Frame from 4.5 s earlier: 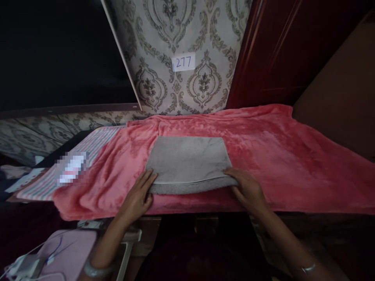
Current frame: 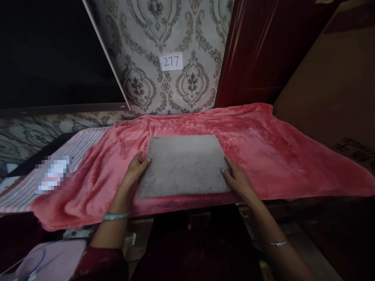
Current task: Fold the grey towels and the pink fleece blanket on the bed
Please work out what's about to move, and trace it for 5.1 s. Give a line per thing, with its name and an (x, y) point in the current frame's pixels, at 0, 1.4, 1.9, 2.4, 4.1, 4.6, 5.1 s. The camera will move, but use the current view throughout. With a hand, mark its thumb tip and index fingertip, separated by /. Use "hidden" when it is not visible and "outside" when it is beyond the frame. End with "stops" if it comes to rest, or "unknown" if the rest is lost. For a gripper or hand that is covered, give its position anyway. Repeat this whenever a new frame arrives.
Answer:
grey towel: (185, 165) (189, 155) (192, 166) (189, 169) (189, 173) outside hidden
right hand: (222, 169)/(222, 157) (225, 144)/(230, 129) (217, 173)/(220, 160) (219, 179)/(221, 164) (234, 165)/(224, 149) unknown

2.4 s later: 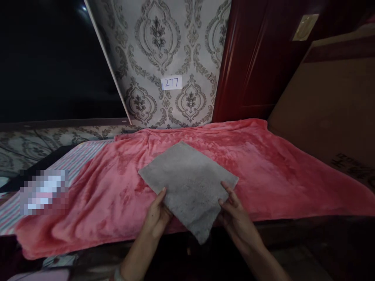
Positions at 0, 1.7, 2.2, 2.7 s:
grey towel: (189, 186) (188, 191) outside hidden
right hand: (219, 197)/(221, 180) (233, 183)/(223, 165) unknown

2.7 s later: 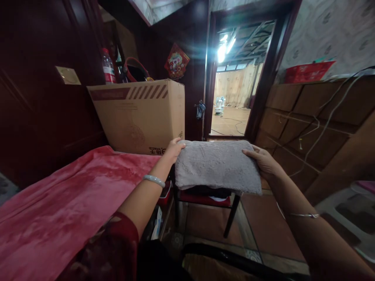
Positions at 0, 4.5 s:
left hand: (186, 146)/(184, 139) outside
right hand: (240, 150)/(236, 144) (23, 265)/(11, 267)

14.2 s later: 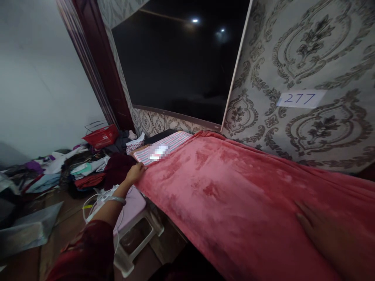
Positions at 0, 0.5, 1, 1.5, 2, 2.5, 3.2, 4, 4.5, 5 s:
pink fleece blanket: (270, 207) (272, 207) (305, 223) stops
left hand: (145, 168)/(145, 170) (145, 169)/(144, 171) (183, 166)/(183, 158) (196, 165)/(193, 158) (190, 159)/(187, 154) (191, 158)/(187, 153) (211, 162)/(209, 156) (207, 158)/(202, 154) (208, 156)/(203, 154) (229, 159)/(224, 157)

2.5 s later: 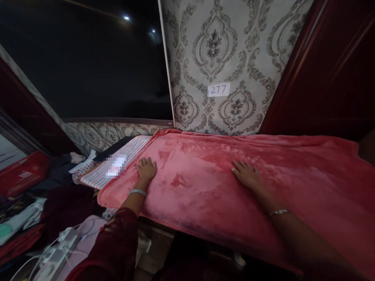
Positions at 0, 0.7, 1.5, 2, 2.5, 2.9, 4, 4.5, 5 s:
pink fleece blanket: (240, 187) (240, 187) (240, 187) (240, 187) (240, 187) (240, 187) (275, 156) (281, 153) (288, 150)
left hand: (154, 162)/(150, 159) (174, 159)/(171, 154) (169, 156)/(165, 154) (170, 154)/(165, 154) (187, 151)/(184, 150) (238, 162)/(236, 154) (233, 164)/(231, 156) stops
right hand: (233, 168)/(232, 162) (216, 172)/(215, 164) (215, 170)/(214, 163) (221, 170)/(218, 164) (288, 179)/(291, 170) (320, 175)/(318, 167) outside unknown

